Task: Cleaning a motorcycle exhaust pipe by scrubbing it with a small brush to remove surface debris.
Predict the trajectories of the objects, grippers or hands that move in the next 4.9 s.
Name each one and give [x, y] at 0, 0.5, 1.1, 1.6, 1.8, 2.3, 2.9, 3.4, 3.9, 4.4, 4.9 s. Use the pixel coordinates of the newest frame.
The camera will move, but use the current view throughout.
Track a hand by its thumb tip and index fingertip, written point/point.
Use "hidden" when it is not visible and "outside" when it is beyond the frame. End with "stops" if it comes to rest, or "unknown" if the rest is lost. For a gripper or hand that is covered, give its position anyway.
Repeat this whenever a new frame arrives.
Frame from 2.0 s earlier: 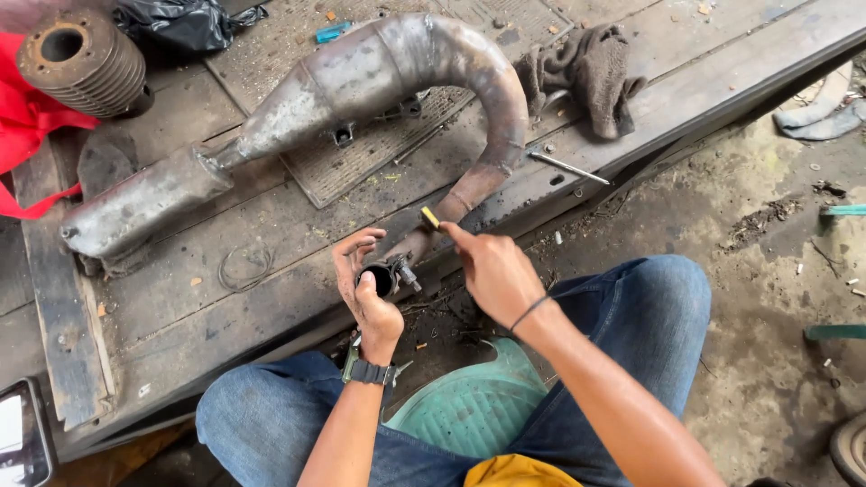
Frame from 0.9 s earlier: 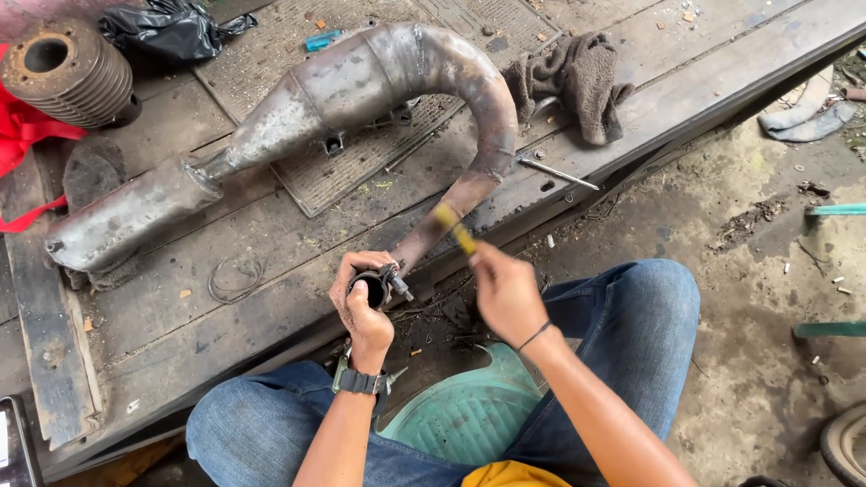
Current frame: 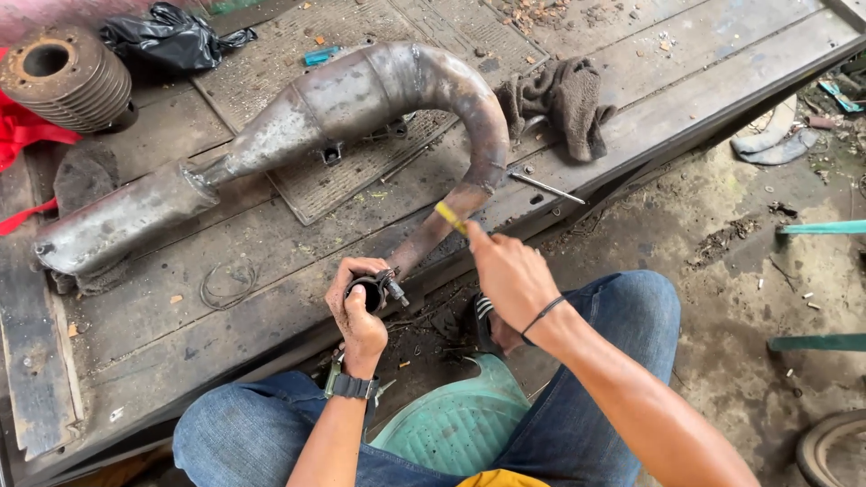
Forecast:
small yellow wire brush: [460, 225] [465, 192] [448, 200] [472, 229] [437, 270] [436, 269] [494, 225] [504, 210] [427, 279] [424, 278] [425, 264]
right hand: [478, 255]/[469, 235] [488, 214]/[482, 214] [454, 254]/[456, 263] [492, 256]/[479, 226] [457, 303]/[443, 271] [452, 291]/[443, 269] [498, 246]/[498, 224] [505, 235]/[508, 212] [436, 300]/[430, 277] [436, 309]/[425, 281] [436, 299]/[426, 283]

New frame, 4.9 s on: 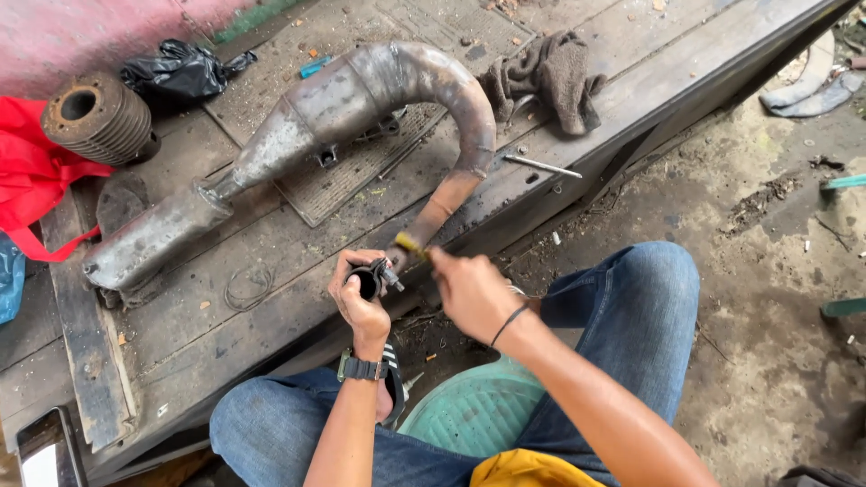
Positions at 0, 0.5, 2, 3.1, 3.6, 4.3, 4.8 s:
small yellow wire brush: [422, 252] [428, 209] [405, 242] [408, 280] [405, 270] [418, 288] [420, 272]
curved metal motorcycle exhaust pipe: [315, 114] [312, 117] [323, 108] [330, 109] stops
left hand: [353, 275]/[375, 273] [353, 280]/[367, 267] [359, 277]/[351, 244] [356, 278]/[345, 237] [358, 279]/[347, 224] [357, 277]/[353, 225] [353, 277]/[369, 237]
right hand: [435, 284]/[425, 271] [450, 207]/[459, 217] [424, 227]/[415, 229] [429, 303]/[420, 281] [427, 295]/[418, 270] [433, 309]/[427, 289] [432, 293]/[423, 269]

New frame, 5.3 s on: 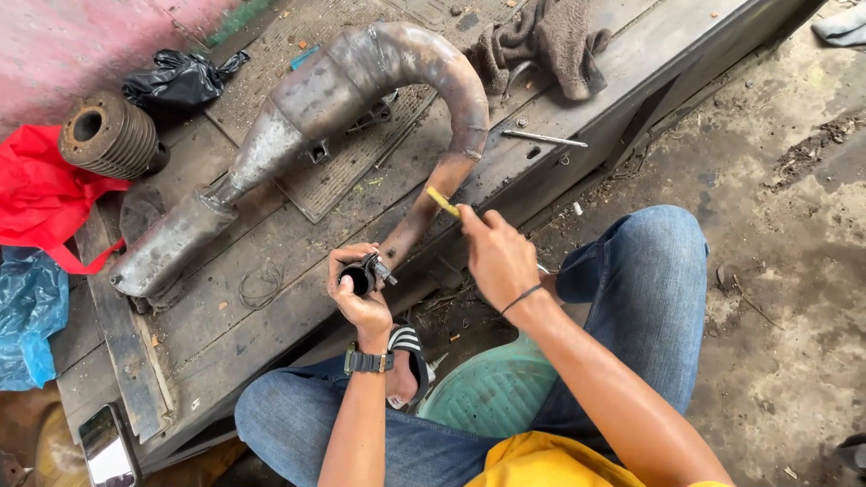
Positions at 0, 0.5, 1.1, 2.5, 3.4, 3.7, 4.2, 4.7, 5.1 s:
small yellow wire brush: [449, 207] [439, 217] [470, 174] [473, 201] [484, 193] [489, 186] [484, 179] [452, 191] [459, 188]
right hand: [471, 236]/[462, 213] [468, 239]/[451, 223] [493, 201]/[484, 181] [464, 217]/[475, 202] [487, 214]/[493, 194] [495, 206]/[492, 186] [498, 198]/[491, 181] [468, 214]/[469, 208] [474, 211]/[474, 198]

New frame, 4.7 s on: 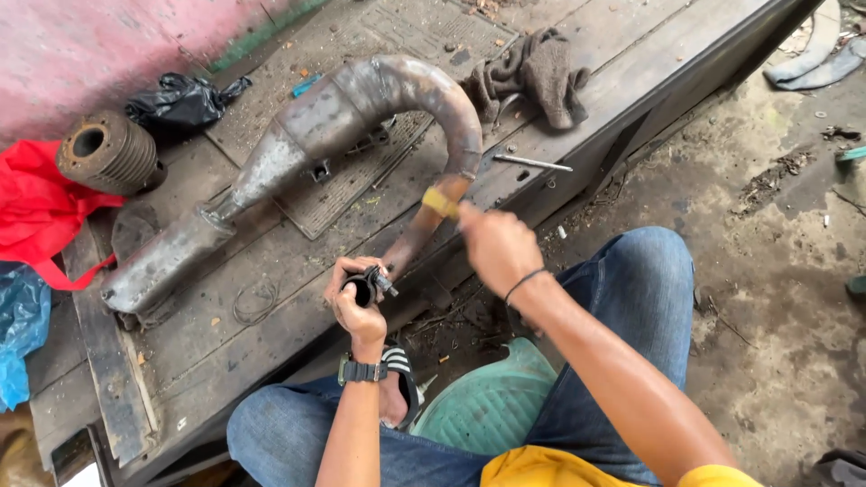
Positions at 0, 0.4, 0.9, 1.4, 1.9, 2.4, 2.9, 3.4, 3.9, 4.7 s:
small yellow wire brush: [451, 210] [457, 207] [414, 289] [437, 253] [427, 274] [416, 266] [435, 264] [422, 283] [433, 257] [403, 308]
right hand: [465, 231]/[466, 226] [471, 229]/[471, 217] [410, 309]/[399, 312] [433, 266]/[420, 269] [425, 288]/[429, 280] [411, 283]/[409, 278] [438, 281]/[436, 278] [418, 298]/[417, 296] [430, 275]/[427, 271] [403, 327]/[401, 326]

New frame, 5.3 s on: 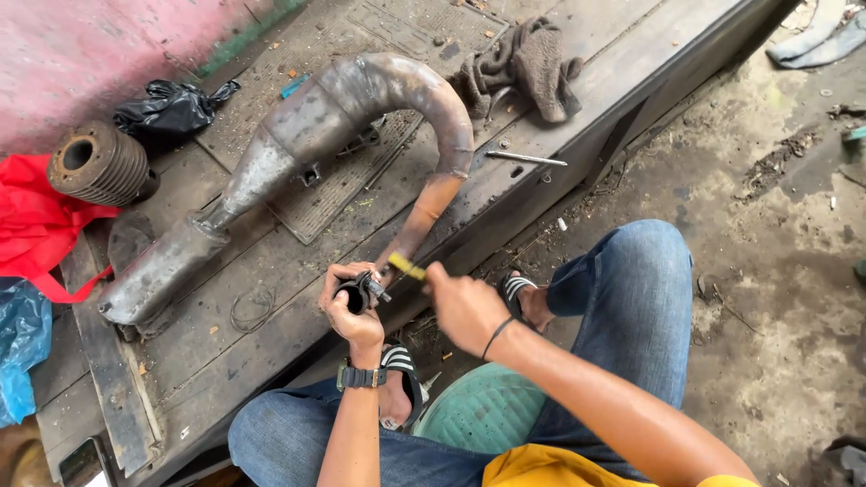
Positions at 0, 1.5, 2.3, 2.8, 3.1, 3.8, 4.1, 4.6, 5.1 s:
small yellow wire brush: [415, 272] [434, 222] [424, 240] [442, 164] [418, 188] [423, 165] [422, 171] [459, 134] [459, 171]
curved metal motorcycle exhaust pipe: [296, 133] [259, 143] [281, 144] [253, 143] [258, 148] stops
left hand: [345, 290]/[365, 285] [321, 290]/[362, 286] [369, 250]/[374, 258] [358, 281]/[376, 286] [362, 262]/[370, 295] [361, 259]/[400, 264] [359, 258]/[400, 258] [348, 264]/[391, 270] [360, 264]/[400, 269]
right hand: [439, 295]/[436, 285] [465, 249]/[454, 225] [449, 266]/[440, 244] [465, 177]/[483, 188] [441, 194]/[463, 207] [436, 154]/[449, 152] [440, 171]/[460, 175] [491, 143]/[487, 138] [485, 169]/[492, 179]

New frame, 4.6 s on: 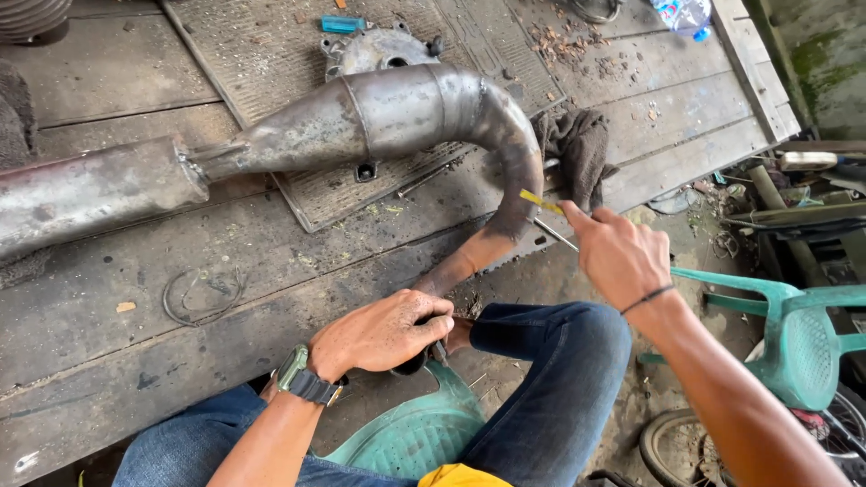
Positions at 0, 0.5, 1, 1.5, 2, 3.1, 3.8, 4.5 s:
small yellow wire brush: [545, 204] [526, 236] [533, 230] [531, 191] [527, 185] [562, 203] [551, 185] [529, 246]
curved metal motorcycle exhaust pipe: [355, 119] [349, 120] [352, 120] [355, 119] [366, 116] [373, 113] [358, 117] [357, 124]
left hand: [442, 318]/[461, 327] [447, 318]/[464, 325] [447, 317]/[464, 321] [450, 315]/[461, 318] [460, 322]/[429, 346] [463, 320]/[428, 338] [454, 318]/[466, 320] [450, 317]/[465, 323]
right hand: [583, 234]/[568, 220] [564, 252]/[553, 257] [567, 245]/[562, 256] [566, 210]/[549, 196] [569, 203]/[545, 174] [569, 224]/[565, 201] [589, 221]/[561, 191] [571, 271]/[546, 257]

